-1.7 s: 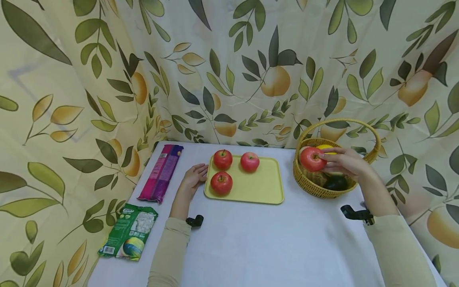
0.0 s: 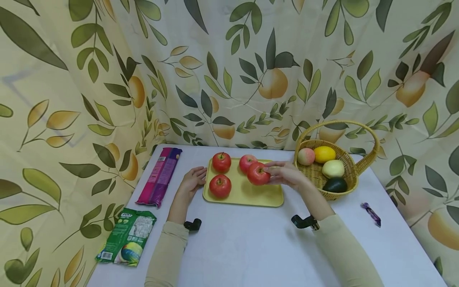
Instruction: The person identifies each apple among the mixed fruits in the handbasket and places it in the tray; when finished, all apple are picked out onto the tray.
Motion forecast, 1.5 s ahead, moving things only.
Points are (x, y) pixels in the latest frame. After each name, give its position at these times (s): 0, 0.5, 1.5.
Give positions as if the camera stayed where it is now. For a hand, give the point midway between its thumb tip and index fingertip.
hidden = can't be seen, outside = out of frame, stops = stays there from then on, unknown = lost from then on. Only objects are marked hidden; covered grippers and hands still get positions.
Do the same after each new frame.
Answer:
red apple: (258, 173) (252, 180) (250, 186)
right hand: (272, 168) (267, 175) (264, 180)

